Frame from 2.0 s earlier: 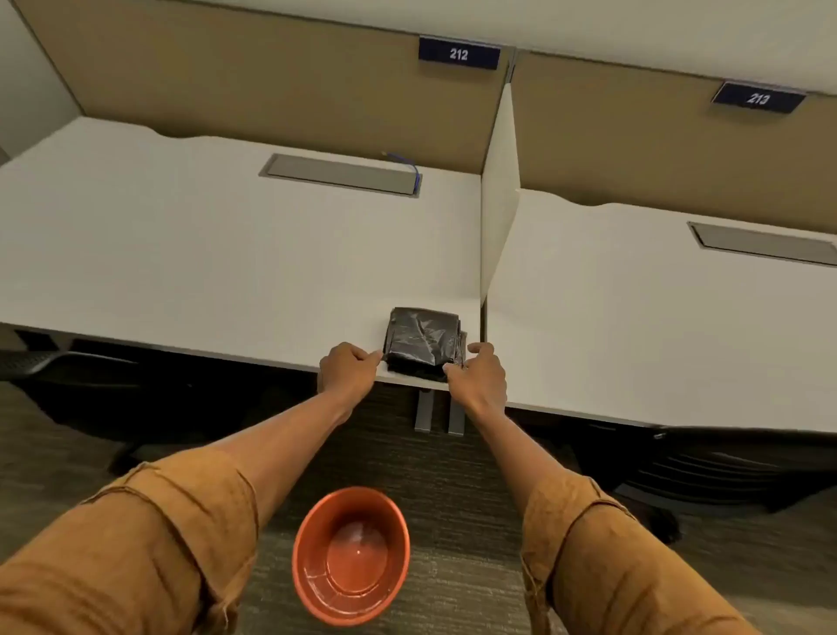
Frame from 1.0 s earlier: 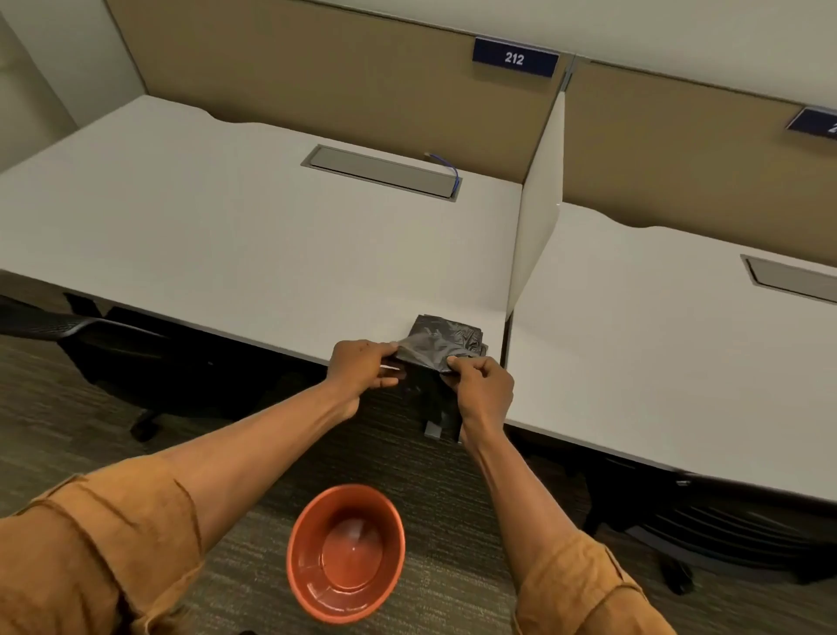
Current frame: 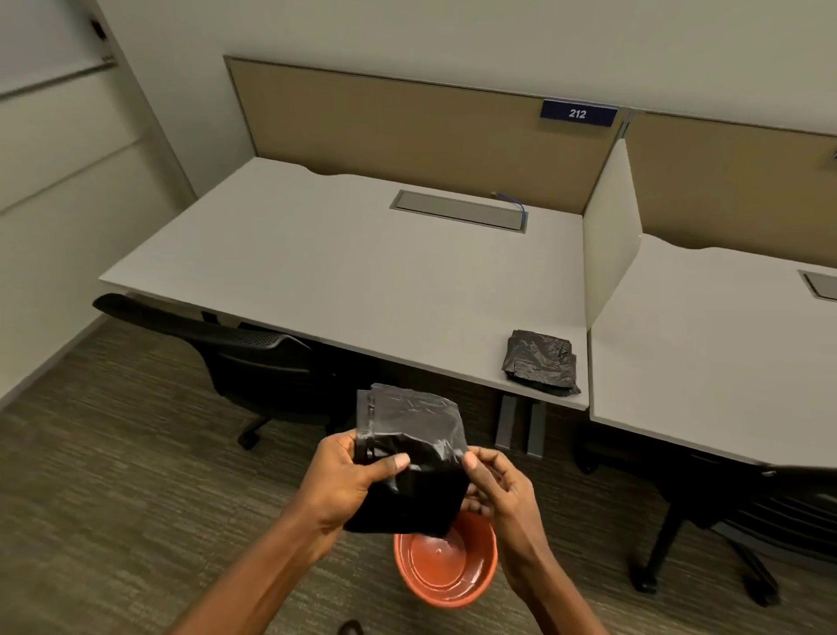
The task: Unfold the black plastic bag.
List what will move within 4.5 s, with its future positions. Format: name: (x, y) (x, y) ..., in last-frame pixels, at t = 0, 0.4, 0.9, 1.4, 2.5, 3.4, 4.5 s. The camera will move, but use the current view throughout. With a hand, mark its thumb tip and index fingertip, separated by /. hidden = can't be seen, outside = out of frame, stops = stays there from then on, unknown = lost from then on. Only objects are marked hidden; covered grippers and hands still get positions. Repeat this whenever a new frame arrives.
black plastic bag: (409, 461) (390, 515) (374, 462) (400, 545) (383, 511) (371, 512) (380, 535)
left hand: (405, 463)/(403, 441) (384, 503)/(374, 496) (334, 469)/(333, 496) (394, 475)/(397, 508) (375, 480)/(376, 492) (259, 377)/(299, 388) (382, 480)/(387, 498)
right hand: (466, 458)/(456, 458) (442, 460)/(442, 463) (422, 474)/(425, 474) (414, 528)/(414, 527) (437, 514)/(456, 461) (419, 563)/(416, 553) (410, 504)/(433, 468)

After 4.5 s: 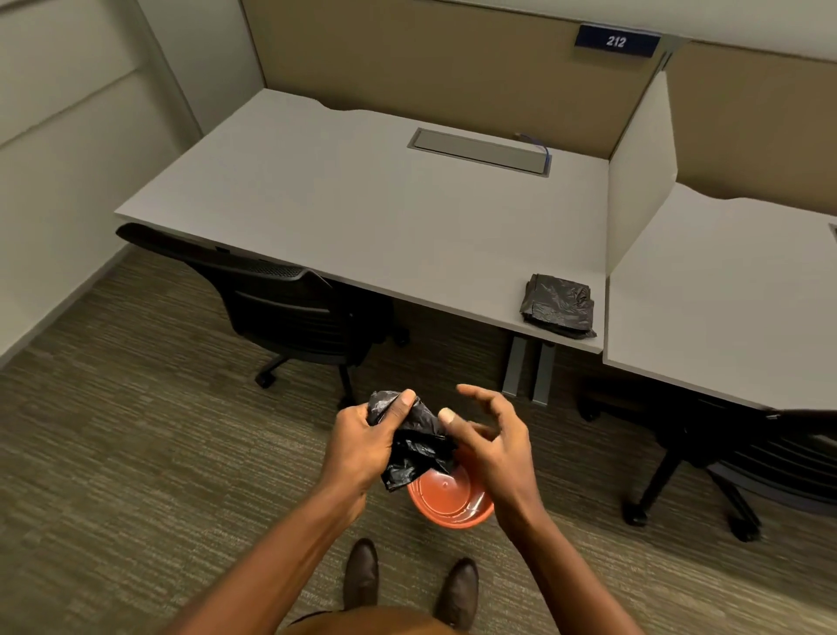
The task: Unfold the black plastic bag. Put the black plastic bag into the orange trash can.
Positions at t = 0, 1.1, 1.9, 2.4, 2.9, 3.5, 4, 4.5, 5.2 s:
black plastic bag: (412, 441) (443, 458) (437, 424) (456, 437) (446, 450) (442, 473) (425, 457) (457, 457) (472, 468)
left hand: (412, 395)/(416, 412) (432, 427)/(428, 460) (392, 401)/(409, 413) (386, 411)/(405, 410) (396, 415)/(394, 438) (376, 430)/(381, 446) (332, 417)/(340, 421) (370, 403)/(383, 421) (388, 441)/(400, 439)
right hand: (441, 414)/(460, 386) (481, 382)/(498, 357) (497, 414)/(493, 415) (554, 378)/(535, 411) (470, 473)/(494, 442) (471, 463)/(505, 463) (523, 498)/(539, 483) (551, 504)/(541, 509) (557, 509)/(550, 522)

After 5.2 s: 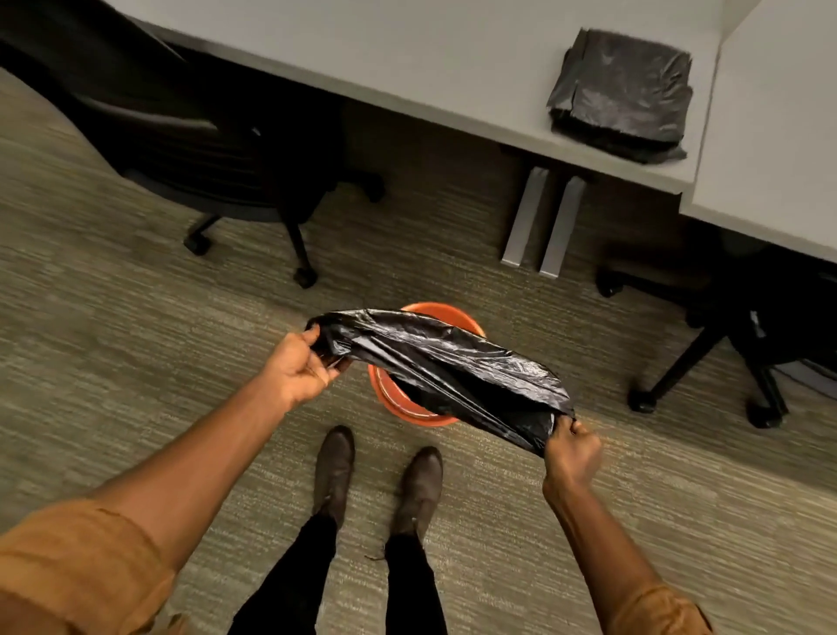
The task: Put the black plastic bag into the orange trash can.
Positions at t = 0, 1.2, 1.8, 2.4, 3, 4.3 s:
black plastic bag: (445, 373) (416, 392) (419, 384) (425, 376) (432, 370) (432, 364)
left hand: (320, 335)/(336, 333) (343, 355)/(365, 373) (353, 346)/(362, 361) (374, 320)/(381, 316) (386, 311)/(385, 311) (403, 298)/(400, 303)
right hand: (562, 425)/(551, 443) (502, 415)/(490, 436) (498, 398)/(499, 410) (500, 385)/(499, 367) (503, 365)/(504, 365) (486, 330)/(490, 329)

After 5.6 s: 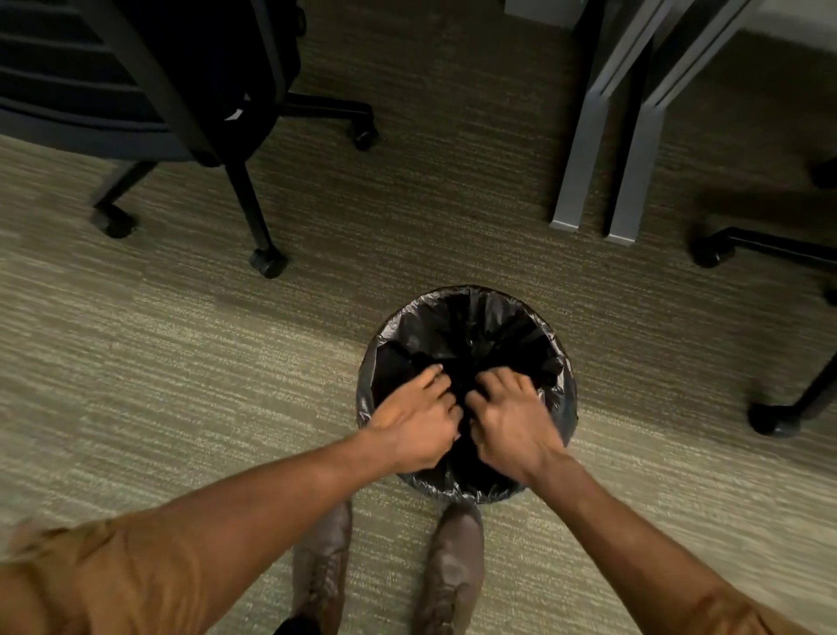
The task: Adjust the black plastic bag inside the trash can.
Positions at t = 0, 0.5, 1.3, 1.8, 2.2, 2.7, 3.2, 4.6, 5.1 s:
left hand: (456, 431)/(442, 412) (447, 468)/(406, 403) (426, 329)/(399, 287) (419, 315)/(405, 299) (399, 371)/(346, 381) (394, 457)/(395, 438) (394, 404)/(405, 405) (463, 469)/(430, 428) (440, 413)/(416, 395)
right hand: (472, 422)/(473, 402) (477, 436)/(487, 408) (558, 377)/(585, 365) (518, 409)/(549, 402) (541, 425)/(575, 446) (481, 479)/(508, 468) (495, 484)/(500, 455) (472, 448)/(478, 416) (510, 417)/(521, 396)

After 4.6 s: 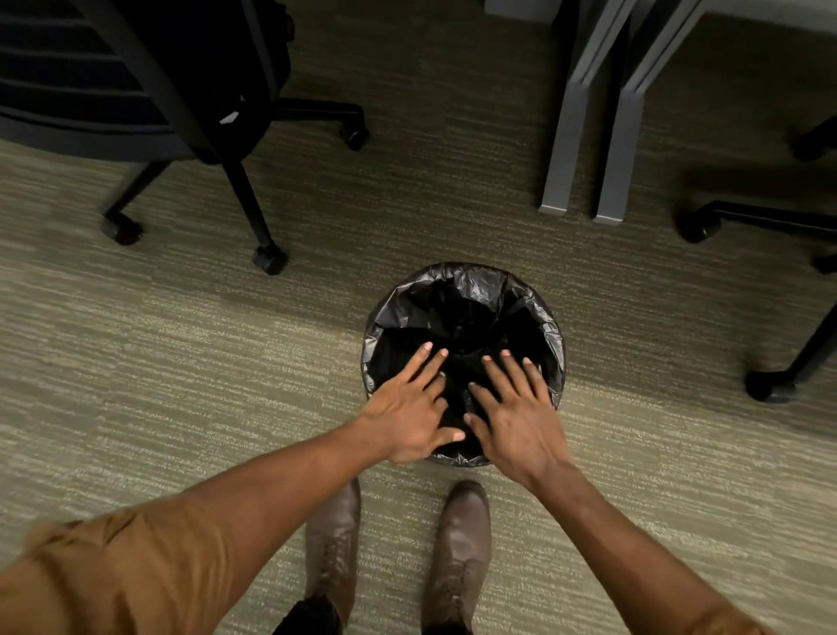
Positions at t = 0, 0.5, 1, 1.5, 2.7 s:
black plastic bag: (463, 361) (464, 362) (464, 364) (476, 343) (524, 170)
orange trash can: (463, 364) (463, 364) (464, 365) (475, 345) (524, 177)
left hand: (461, 434)/(429, 401) (436, 382)/(414, 369) (381, 379)/(365, 366) (395, 357)/(380, 346) (458, 181)/(444, 180)
right hand: (469, 414)/(474, 386) (502, 382)/(512, 362) (524, 425)/(567, 398) (542, 399)/(579, 370) (587, 214)/(604, 191)

